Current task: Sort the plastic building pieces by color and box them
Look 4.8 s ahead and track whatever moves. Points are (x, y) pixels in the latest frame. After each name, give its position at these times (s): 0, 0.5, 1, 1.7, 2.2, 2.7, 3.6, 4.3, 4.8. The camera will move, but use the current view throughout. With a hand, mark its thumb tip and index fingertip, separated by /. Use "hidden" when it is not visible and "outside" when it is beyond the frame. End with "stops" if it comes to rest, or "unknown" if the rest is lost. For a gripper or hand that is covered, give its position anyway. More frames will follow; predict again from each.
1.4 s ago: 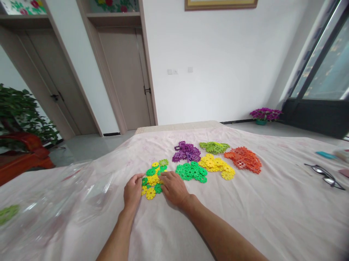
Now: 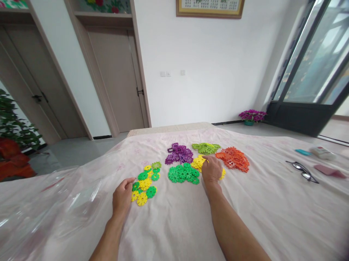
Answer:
green snowflake disc: (151, 192) (151, 192) (151, 192) (151, 192) (150, 192) (172, 170) hidden hidden hidden
green snowflake disc: hidden hidden hidden hidden hidden (152, 193) (156, 186) hidden hidden
right hand: (206, 161)/(203, 157) (201, 165)/(198, 161) (185, 161)/(188, 159) (170, 167)/(168, 165) (150, 196)/(151, 193) (173, 171)/(171, 165) (157, 185)/(157, 188) (162, 181)/(160, 177) (153, 194)/(154, 189)

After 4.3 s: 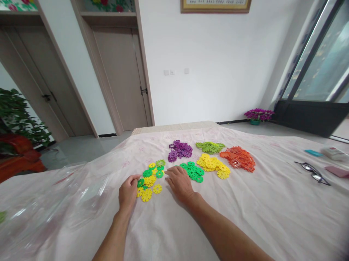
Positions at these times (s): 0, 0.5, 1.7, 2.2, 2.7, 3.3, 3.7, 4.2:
yellow snowflake disc: (146, 195) (146, 195) (146, 195) (145, 194) (147, 193) (145, 195) (146, 195) (177, 164)
right hand: (166, 178)/(165, 174) (158, 191)/(158, 186) (166, 181)/(162, 178) (145, 199)/(149, 191) (145, 200)/(149, 192) (146, 200)/(148, 193) (149, 199)/(149, 191) (181, 164)/(178, 161)

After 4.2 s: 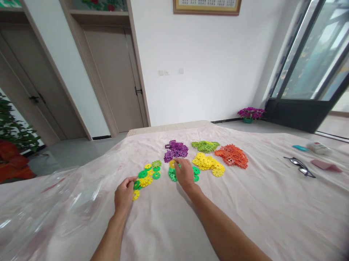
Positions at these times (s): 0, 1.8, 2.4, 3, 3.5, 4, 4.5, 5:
yellow snowflake disc: hidden (153, 184) (181, 158) hidden hidden hidden hidden hidden
green snowflake discs: hidden (146, 193) (146, 193) (146, 193) (145, 192) (148, 192) (170, 168) hidden
right hand: (176, 164)/(173, 162) (152, 191)/(149, 178) (181, 159)/(180, 154) (171, 171)/(163, 167) (145, 199)/(144, 186) (148, 197)/(149, 188) (171, 168)/(169, 164) (149, 193)/(142, 185)

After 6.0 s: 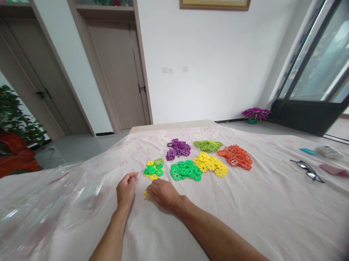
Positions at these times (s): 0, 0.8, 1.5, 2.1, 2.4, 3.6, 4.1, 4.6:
green snowflake disc: (159, 173) (159, 173) (164, 171) (168, 170) hidden hidden hidden hidden
lime snowflake disc: (159, 162) (159, 162) (159, 162) (159, 162) (159, 162) (158, 166) (178, 153) hidden
right hand: (148, 193)/(147, 194) (193, 157)/(188, 153) (158, 181)/(159, 182) (171, 169)/(166, 166) (179, 164)/(173, 162) (159, 170)/(157, 168) (179, 155)/(175, 151) unknown

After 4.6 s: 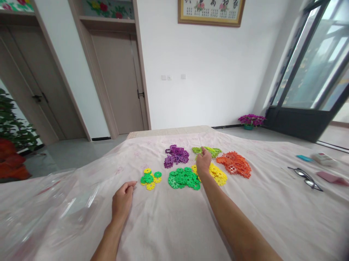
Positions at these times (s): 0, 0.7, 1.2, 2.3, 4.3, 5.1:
green snowflake disc: (158, 175) hidden hidden (170, 177) hidden hidden

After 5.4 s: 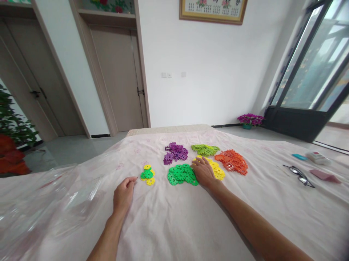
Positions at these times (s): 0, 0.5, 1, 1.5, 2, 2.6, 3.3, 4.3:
green snowflake disc: (148, 174) (148, 174) (149, 175) (174, 162) hidden hidden hidden hidden
yellow snowflake disc: (151, 181) (151, 181) (151, 181) (151, 181) (151, 181) (150, 178) (193, 159) hidden
right hand: (194, 169)/(190, 168) (151, 177)/(150, 173) (150, 175)/(149, 175) (174, 161)/(170, 158) (156, 175)/(156, 173) (151, 180)/(152, 181) (197, 154)/(194, 154) (141, 187)/(141, 184)

